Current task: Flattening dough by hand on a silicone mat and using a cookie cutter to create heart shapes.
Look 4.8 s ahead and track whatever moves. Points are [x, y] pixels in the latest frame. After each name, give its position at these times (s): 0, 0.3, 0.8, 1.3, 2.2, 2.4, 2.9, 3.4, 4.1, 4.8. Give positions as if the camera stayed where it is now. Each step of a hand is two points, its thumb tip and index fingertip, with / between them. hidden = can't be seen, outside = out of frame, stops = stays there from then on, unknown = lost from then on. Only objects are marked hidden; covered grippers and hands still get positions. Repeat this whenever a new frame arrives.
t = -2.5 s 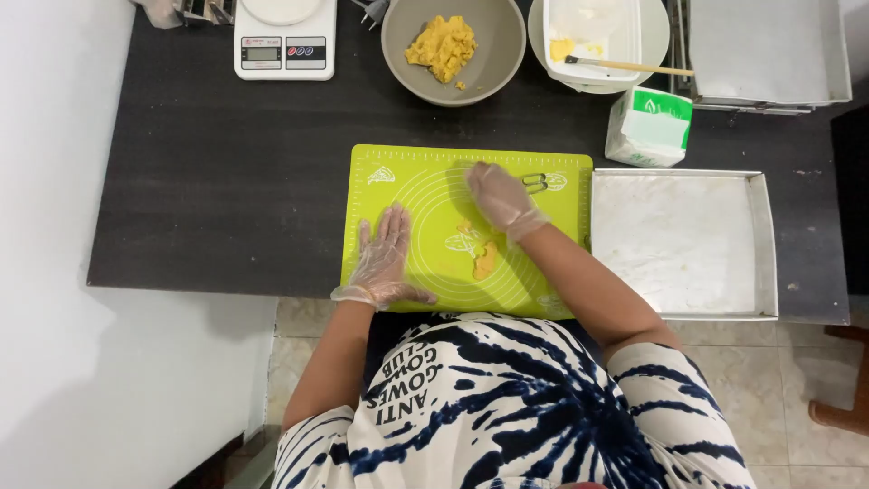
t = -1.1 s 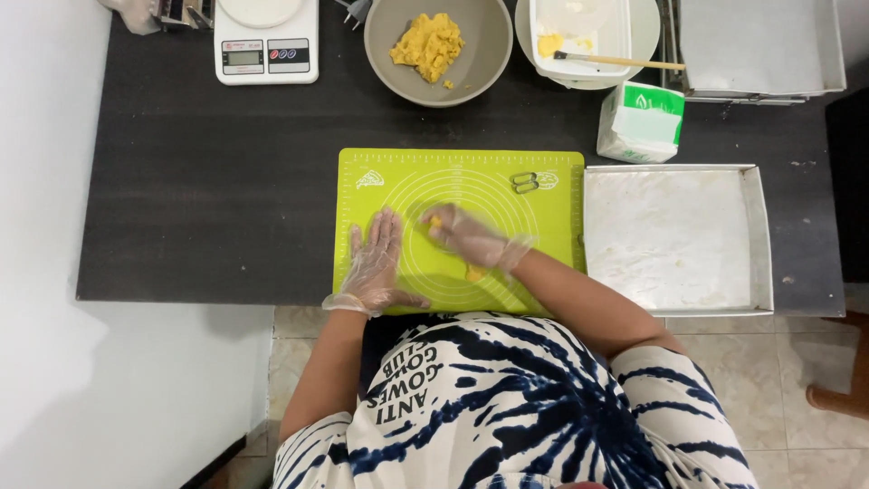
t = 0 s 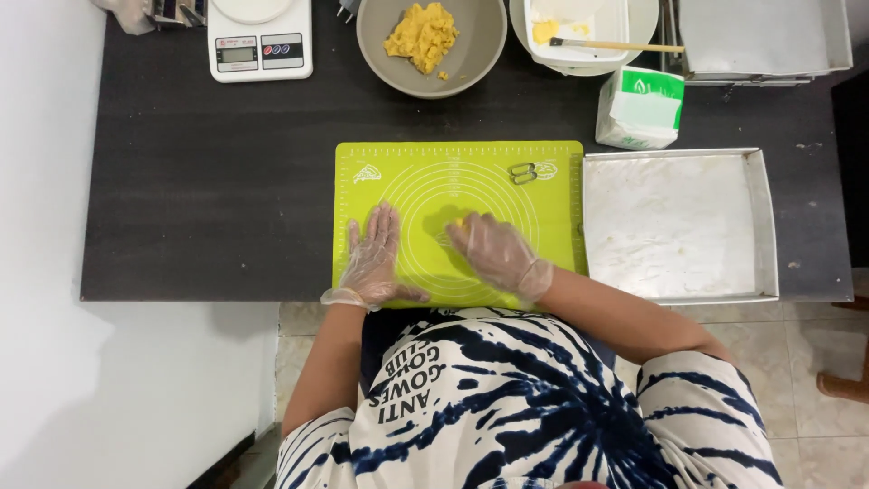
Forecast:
yellow dough scraps: [459, 224] [443, 232] [416, 245] [431, 209] hidden hidden hidden hidden hidden [518, 68]
left hand: [426, 303]/[396, 212] [429, 307]/[397, 213] [425, 304]/[396, 214] [426, 306]/[396, 216] [429, 307]/[396, 216] [427, 306]/[397, 215] [375, 211]/[367, 183] [359, 170]/[356, 149] [359, 144]/[358, 141] [345, 90]/[331, 80]
right hand: [462, 237]/[454, 229] [453, 206]/[470, 217] [417, 255]/[414, 249] [440, 223]/[430, 213] [472, 185]/[466, 181] [449, 159]/[471, 159] [475, 158]/[487, 155] [551, 150]/[545, 139] [548, 132]/[559, 129] [501, 58]/[518, 16]

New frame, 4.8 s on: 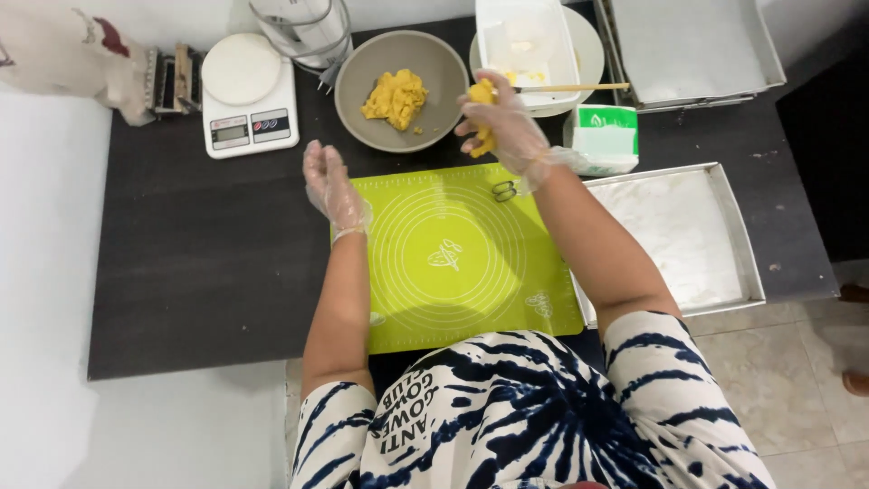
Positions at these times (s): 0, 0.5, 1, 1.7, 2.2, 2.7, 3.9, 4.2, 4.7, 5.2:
large lump of yellow dough: [395, 98] [381, 93] [377, 95] [409, 98] [423, 122] [420, 134] [419, 122] [422, 115] [417, 106] [406, 86]
left hand: [328, 151]/[315, 144] [319, 157]/[307, 152] [334, 152]/[320, 146] [388, 154]/[379, 133] [395, 159]/[373, 146] [391, 160]/[372, 150] [393, 155]/[374, 147] [392, 155]/[372, 146] [400, 139]/[368, 101] [409, 124]/[365, 64]
right hand: [463, 109]/[474, 72] [381, 117]/[371, 73] [380, 115]/[379, 73] [407, 103]/[400, 71] [419, 138]/[401, 93] [414, 155]/[409, 121] [410, 111]/[418, 106] [419, 102]/[420, 92] [413, 100]/[418, 80] [402, 81]/[408, 56]

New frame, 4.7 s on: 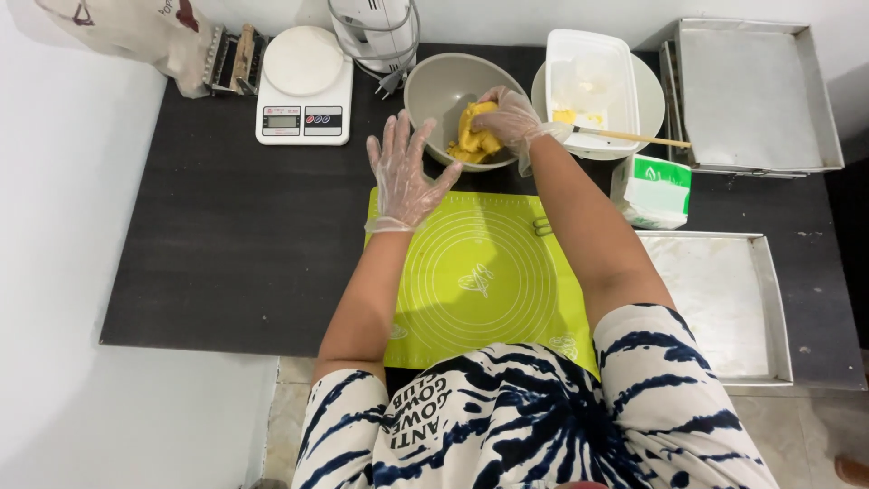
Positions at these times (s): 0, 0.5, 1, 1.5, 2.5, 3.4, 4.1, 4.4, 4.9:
large lump of yellow dough: [475, 132] [471, 112] [474, 115] [496, 95] [488, 131] stops
yellow dough ball: hidden hidden hidden [440, 101] [463, 247] [468, 333] [479, 282] [476, 330] [488, 293]
left hand: [458, 165]/[433, 122] [470, 151]/[438, 85] [476, 135]/[477, 93] [456, 121]/[449, 90] [450, 196]/[476, 190] [409, 264]/[469, 236] [410, 266]/[437, 219] [419, 260]/[461, 231] [425, 275]/[453, 235]
right hand: [473, 126]/[481, 107] [469, 107]/[479, 83] [464, 121]/[462, 92] [495, 78]/[504, 62] [438, 219]/[476, 208] [439, 344]/[441, 316] [516, 271]/[488, 261] [451, 342]/[445, 309] [507, 274]/[474, 269]

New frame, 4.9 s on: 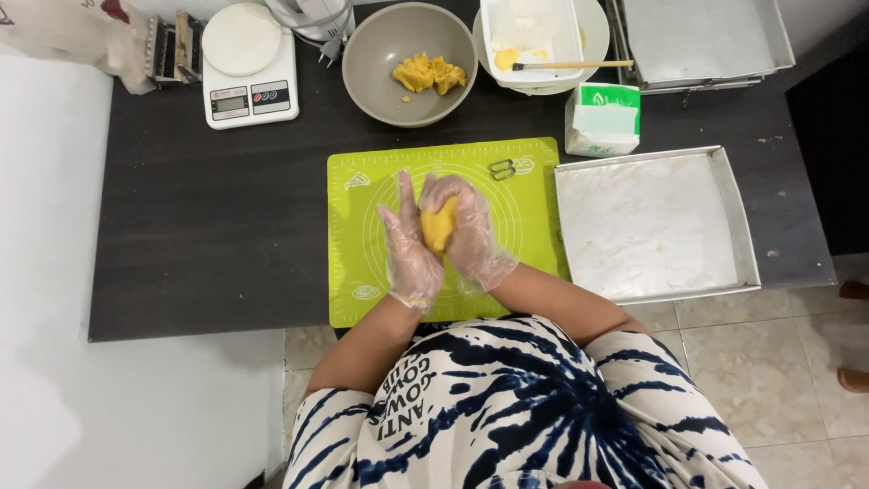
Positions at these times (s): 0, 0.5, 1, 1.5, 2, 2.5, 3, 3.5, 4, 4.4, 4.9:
yellow dough ball: [437, 223] [434, 261] [435, 206] [447, 266] [421, 245] [428, 243] [422, 230] [436, 235] [426, 240] stops
white plastic tub with brush: [532, 30] [532, 30] [532, 30] [532, 30] [532, 30] [532, 30] [532, 30] [530, 18] [543, 20] outside outside
left hand: [370, 212]/[401, 176] [361, 210]/[403, 168] [369, 216]/[383, 168] [378, 212]/[421, 172] [370, 210]/[409, 176] [377, 203]/[421, 178] [449, 231]/[432, 204] [454, 246]/[445, 206] [444, 231]/[427, 200] [424, 216]/[407, 192] [417, 211]/[405, 189]
right hand: [447, 198]/[417, 199] [408, 264]/[402, 236] [462, 189]/[430, 192] [401, 251]/[398, 202] [418, 232]/[406, 198] [410, 225]/[390, 207] [499, 158]/[495, 140] [549, 80]/[552, 78] [578, 61]/[567, 46] outside outside

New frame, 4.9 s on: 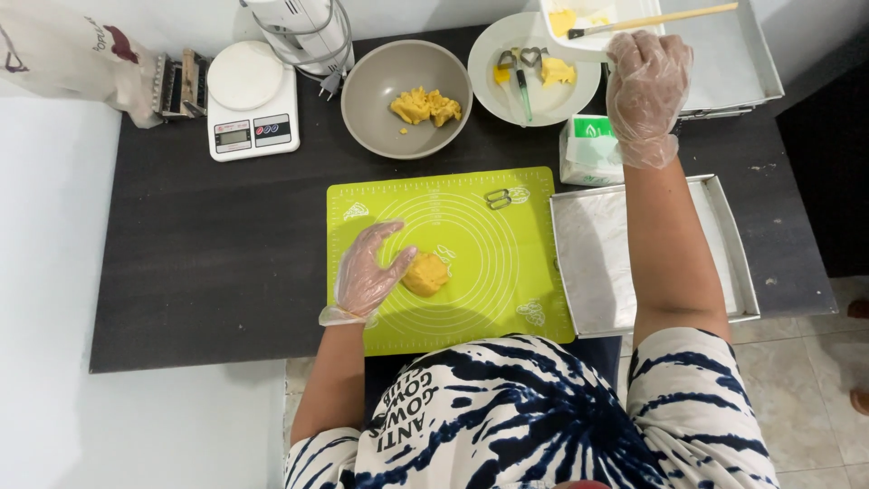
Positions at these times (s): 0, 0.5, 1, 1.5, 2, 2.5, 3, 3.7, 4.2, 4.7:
white plastic tub with brush: [602, 19] [566, 25] [530, 43] stops
metal rolling cutter with brown wooden handle: [193, 83] [193, 83] [193, 83] [193, 83] [193, 83] [193, 83] [193, 83] [195, 72] [178, 76] [271, 142]
left hand: [416, 249]/[404, 226] [409, 253]/[398, 232] [384, 261]/[374, 241] [369, 266]/[359, 244] [366, 264]/[355, 243] [332, 246]/[318, 230] [197, 151]/[204, 155] [180, 79]/[189, 95] [159, 103]/[179, 105] [257, 172]/[278, 159]
right hand: [631, 46]/[615, 44] [601, 69]/[583, 65] [558, 95]/[552, 96] [568, 100]/[563, 99] [558, 102]/[561, 108] [540, 114]/[546, 104] [572, 183]/[580, 179] [605, 190]/[607, 187] [608, 194]/[611, 191] [600, 205]/[604, 205]

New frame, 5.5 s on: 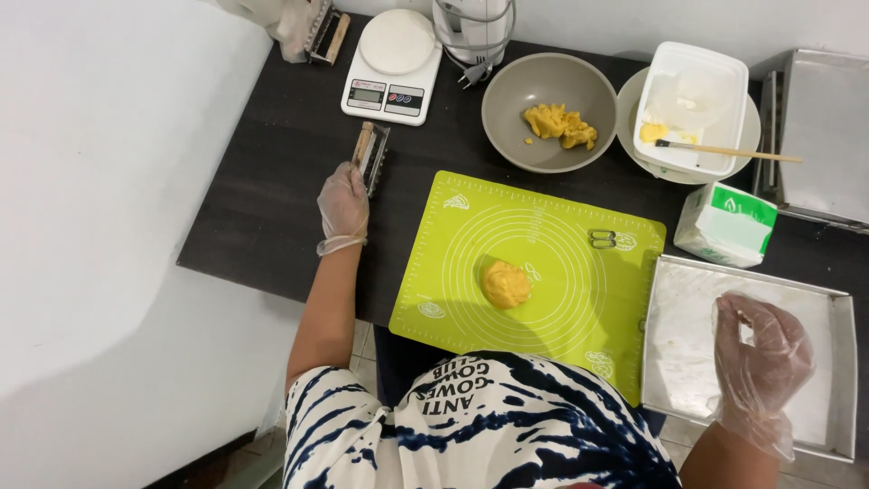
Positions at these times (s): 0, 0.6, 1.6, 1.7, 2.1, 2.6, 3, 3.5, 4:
metal rolling cutter with pale wooden handle: [327, 37] [327, 37] [336, 32] [332, 34] [301, 61] [319, 79] [318, 90] [340, 40] [344, 35]
left hand: [354, 174]/[355, 174] [342, 122]/[337, 141] [305, 46]/[325, 54] [297, 53]/[319, 67] [287, 102]/[305, 118] [286, 119]/[318, 131] [289, 96]/[312, 111] [313, 45]/[334, 64] [346, 83]/[321, 74]
right hand: [726, 296]/[736, 296] [706, 283]/[715, 282] [703, 264]/[710, 261] [703, 268]/[711, 264] [710, 281]/[718, 278] [719, 290]/[727, 290] [714, 284]/[723, 279] [705, 274]/[711, 269] [708, 281]/[716, 275]

